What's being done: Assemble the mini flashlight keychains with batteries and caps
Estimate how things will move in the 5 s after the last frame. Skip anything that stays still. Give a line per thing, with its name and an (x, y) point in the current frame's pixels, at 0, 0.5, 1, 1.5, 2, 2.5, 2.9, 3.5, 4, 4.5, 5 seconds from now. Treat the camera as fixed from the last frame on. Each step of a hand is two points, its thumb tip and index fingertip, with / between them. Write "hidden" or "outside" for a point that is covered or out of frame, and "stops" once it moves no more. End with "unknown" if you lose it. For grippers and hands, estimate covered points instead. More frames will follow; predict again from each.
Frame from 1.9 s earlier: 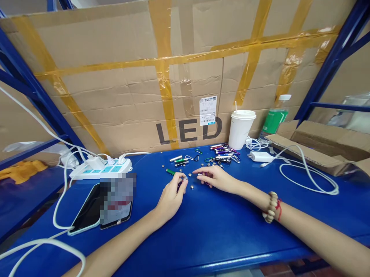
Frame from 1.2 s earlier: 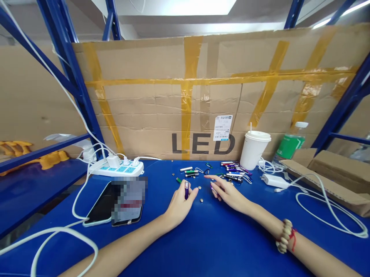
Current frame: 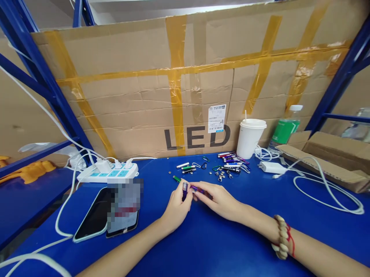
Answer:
purple carabiner clip: (199, 191) (200, 192) (202, 193) (194, 188) (196, 179) (201, 182) (197, 181) stops
silver flashlight end cap: hidden hidden hidden (195, 186) (199, 197) (199, 195) stops
left hand: (195, 188)/(191, 194) (196, 187)/(192, 195) (199, 190)/(195, 198) (199, 189)/(189, 192) (206, 200)/(194, 193) (195, 193)/(190, 190) (195, 191)/(192, 189) (196, 188)/(195, 191) (197, 190)/(200, 194) (195, 191)/(199, 192) (189, 181)/(192, 188)
right hand: (197, 192)/(187, 184) (198, 194)/(191, 186) (197, 196)/(197, 197) (199, 191)/(194, 189) (201, 186)/(193, 176) (204, 182)/(198, 174) (201, 186)/(197, 185) (199, 183)/(198, 182) (197, 189)/(197, 190) (196, 192)/(196, 193) (204, 181)/(199, 180)

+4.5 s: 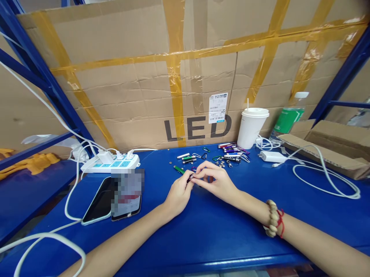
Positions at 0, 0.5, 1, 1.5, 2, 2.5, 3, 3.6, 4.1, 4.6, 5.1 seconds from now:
purple mini flashlight: (190, 178) (182, 174) (185, 179) (185, 179) (188, 177) (190, 179) (189, 180) (191, 180) (197, 184) (194, 187) (192, 185)
silver flashlight end cap: (197, 181) (197, 181) (195, 182) (197, 181) (198, 179) (196, 173) (195, 174) (197, 177) (198, 181) (200, 183) (199, 180)
left hand: (194, 179)/(198, 180) (188, 170)/(191, 176) (193, 173)/(194, 178) (193, 175)/(194, 179) (192, 174)/(196, 173) (194, 176)/(200, 178) (194, 177)/(199, 173) (195, 178)/(199, 180) (197, 183)/(201, 191) (199, 186)/(206, 185) (198, 183)/(203, 181)
right hand: (194, 179)/(195, 180) (202, 169)/(198, 169) (196, 181)/(194, 183) (196, 181)/(199, 181) (195, 179)/(198, 179) (198, 170)/(195, 170) (198, 176)/(196, 174) (199, 179)/(201, 179) (199, 183)/(203, 186) (199, 188)/(209, 188) (197, 183)/(205, 184)

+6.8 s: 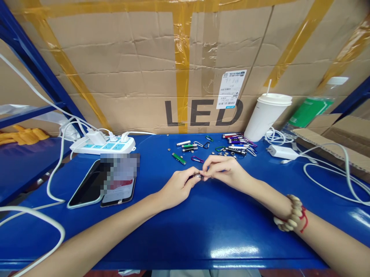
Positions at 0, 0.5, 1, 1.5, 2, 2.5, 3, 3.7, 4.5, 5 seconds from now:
purple mini flashlight: (195, 176) (192, 179) (192, 175) (193, 175) (196, 174) (198, 178) (197, 177) (191, 176) (186, 168) (184, 166)
silver flashlight end cap: (201, 175) (201, 177) (199, 172) (198, 172) (201, 172) (202, 175) (201, 175) (199, 171) (193, 162) (186, 159)
left hand: (200, 176)/(203, 180) (199, 179)/(197, 181) (199, 176)/(205, 170) (197, 173)/(204, 172) (200, 175)/(208, 175) (197, 179)/(205, 181) (200, 179)/(205, 175) (197, 176)/(204, 169) (193, 164)/(196, 169) (195, 166)/(190, 170)
right hand: (206, 174)/(203, 181) (198, 179)/(208, 182) (198, 174)/(207, 176) (202, 174)/(198, 171) (205, 172)/(203, 177) (205, 174)/(205, 181) (200, 177)/(207, 180) (197, 174)/(200, 172) (205, 160)/(199, 158) (203, 168)/(202, 168)

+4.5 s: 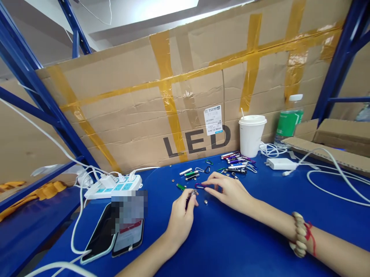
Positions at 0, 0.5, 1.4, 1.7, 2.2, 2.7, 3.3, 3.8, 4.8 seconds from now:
purple mini flashlight: (190, 199) (188, 197) (189, 202) (191, 202) (197, 205) (197, 203) (195, 200) (198, 194) (235, 162)
purple carabiner clip: (200, 186) (204, 192) (206, 204) (207, 203) (204, 189) (201, 193) (206, 197) (208, 189) hidden
silver flashlight end cap: (195, 192) (188, 190) (190, 194) (192, 196) (202, 200) (201, 197) (201, 194) (205, 186) hidden
left hand: (195, 194)/(199, 198) (197, 196)/(194, 200) (197, 198)/(193, 205) (198, 199)/(195, 206) (203, 204)/(205, 209) (204, 203)/(204, 208) (201, 201)/(200, 198) (201, 199)/(197, 193) (199, 204)/(199, 195)
right hand: (206, 188)/(201, 186) (207, 196)/(206, 196) (202, 207)/(200, 207) (202, 204)/(204, 209) (208, 193)/(199, 188) (205, 197)/(197, 191) (203, 202)/(193, 183) (204, 186)/(196, 183) (228, 160)/(224, 161)

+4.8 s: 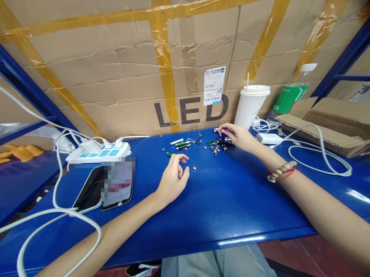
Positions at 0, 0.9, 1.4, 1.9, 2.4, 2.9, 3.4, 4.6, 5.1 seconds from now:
green mini flashlight: (169, 155) (169, 155) (169, 155) (169, 155) (173, 152) (180, 167) (181, 164) (181, 168) (180, 171)
silver button battery: (194, 168) (194, 168) (194, 168) (194, 168) (194, 168) (194, 168) (194, 168) (188, 163) hidden
left hand: (187, 168)/(189, 161) (187, 170)/(190, 163) (187, 170)/(191, 164) (182, 169)/(186, 161) (185, 170)/(183, 158) (182, 169)/(188, 164) (183, 166)/(188, 162) (191, 166)/(191, 175) (190, 168)/(192, 172)
right hand: (221, 130)/(217, 132) (218, 143)/(217, 139) (226, 143)/(226, 139) (224, 129)/(223, 130) (198, 173)/(195, 163) (201, 159)/(196, 157) (200, 161)/(195, 157) (190, 162)/(189, 163) (190, 168)/(190, 169)

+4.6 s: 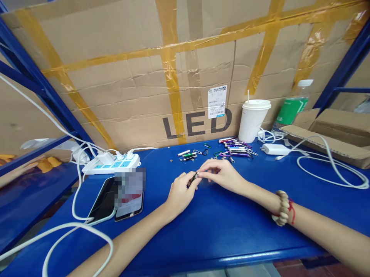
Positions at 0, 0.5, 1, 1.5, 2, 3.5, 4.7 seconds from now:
green mini flashlight: (192, 179) (193, 181) (187, 179) (185, 185) (184, 186) (184, 173) (185, 188)
silver button battery: (171, 160) (171, 160) (171, 160) (171, 160) (170, 162) (187, 168) hidden
left hand: (200, 177)/(200, 186) (200, 179)/(201, 183) (194, 174)/(194, 179) (194, 179)/(193, 188) (195, 180)/(193, 188) (190, 172)/(192, 177) (194, 185)/(185, 193)
right hand: (200, 173)/(198, 174) (199, 179)/(199, 180) (200, 171)/(196, 171) (175, 160)/(174, 159) (172, 163)/(171, 163) (188, 167)/(188, 169) (171, 171)/(167, 161)

